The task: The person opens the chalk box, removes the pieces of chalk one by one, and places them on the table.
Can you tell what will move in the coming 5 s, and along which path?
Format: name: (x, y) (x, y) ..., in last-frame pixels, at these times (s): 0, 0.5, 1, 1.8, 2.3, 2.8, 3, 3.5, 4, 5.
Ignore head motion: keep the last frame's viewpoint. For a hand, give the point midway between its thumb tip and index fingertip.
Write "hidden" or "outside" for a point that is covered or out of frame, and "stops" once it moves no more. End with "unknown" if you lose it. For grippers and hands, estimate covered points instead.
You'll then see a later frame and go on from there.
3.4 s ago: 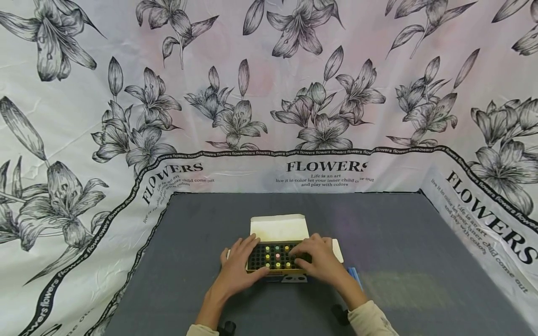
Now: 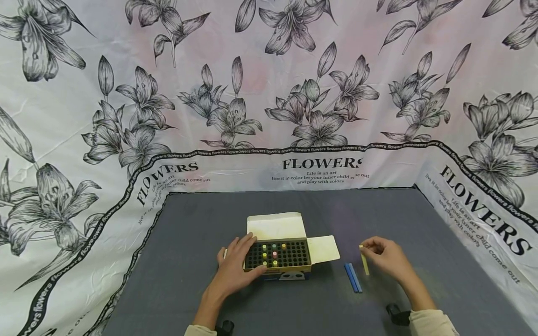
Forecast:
pale yellow chalk stick: (364, 260) (366, 277) stops
right hand: (362, 247) (364, 262) (364, 266) (361, 236) (336, 235) (305, 238) (295, 241) (287, 247) (287, 246) (287, 241)

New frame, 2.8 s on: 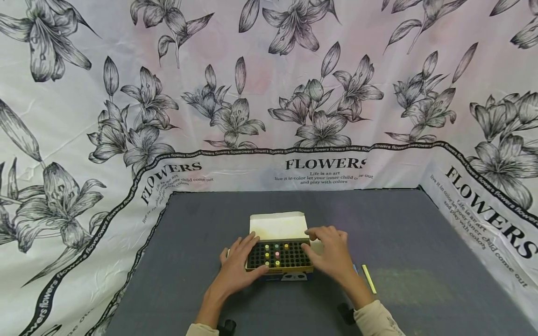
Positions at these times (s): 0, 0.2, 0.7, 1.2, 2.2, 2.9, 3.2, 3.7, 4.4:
orange-yellow chalk stick: (287, 246) (287, 246) (287, 246) (287, 245) (287, 244) (296, 239) (308, 237) (340, 238) (377, 258)
right hand: (307, 239) (298, 241) (290, 248) (290, 246) (290, 241) (301, 234) (314, 233) (347, 232) (379, 246)

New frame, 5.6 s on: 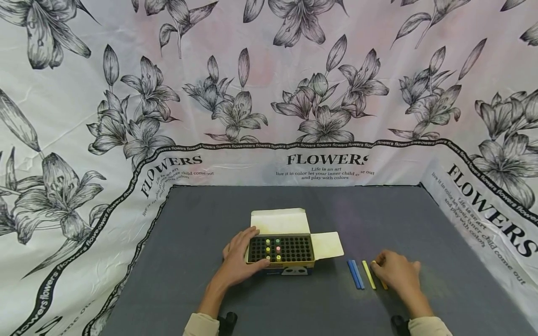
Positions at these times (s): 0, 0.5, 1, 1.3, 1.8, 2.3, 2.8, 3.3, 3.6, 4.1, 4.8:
pink chalk stick: (278, 248) (278, 248) (278, 248) (278, 248) (278, 248) (278, 248) (278, 248) (278, 249) (278, 247) (278, 245) (291, 234)
left hand: (269, 243) (259, 241) stops
right hand: (377, 263) (378, 252) (363, 231) (339, 229) (305, 235) (286, 246) (281, 249) (281, 249) (280, 248) (282, 244) (299, 230)

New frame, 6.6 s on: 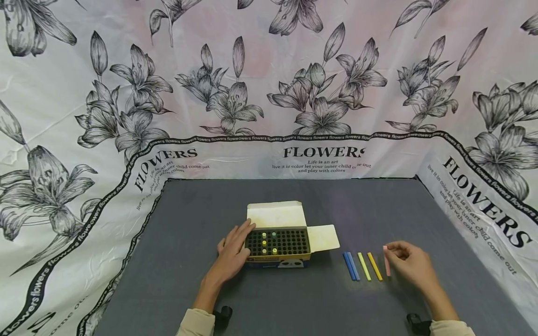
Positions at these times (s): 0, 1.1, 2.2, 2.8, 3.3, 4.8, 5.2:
right hand: (385, 247) (382, 250) (311, 224) (281, 233) (277, 234) (279, 226) (284, 220)

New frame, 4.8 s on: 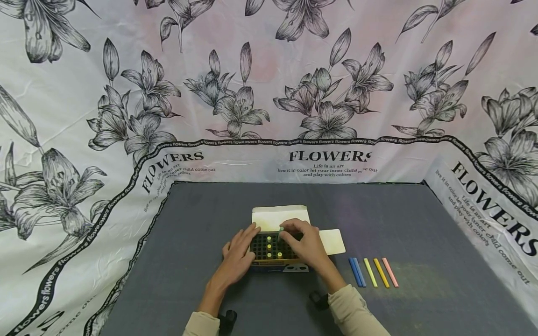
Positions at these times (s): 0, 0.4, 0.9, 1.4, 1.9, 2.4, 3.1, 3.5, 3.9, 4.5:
green chalk stick: (280, 234) (283, 231) (305, 227) (340, 231) (373, 242) (397, 262) (399, 272) stops
right hand: (284, 230) (289, 224) (311, 219) (346, 221) (379, 232) (398, 247) (394, 257) (394, 257) (395, 250) (375, 230)

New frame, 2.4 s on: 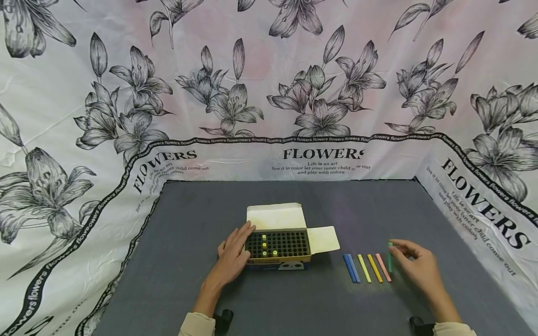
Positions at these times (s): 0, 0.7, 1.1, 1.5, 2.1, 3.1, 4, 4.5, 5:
right hand: (391, 243) (387, 253) (387, 253) (388, 246) (369, 226) (298, 237) (278, 253) stops

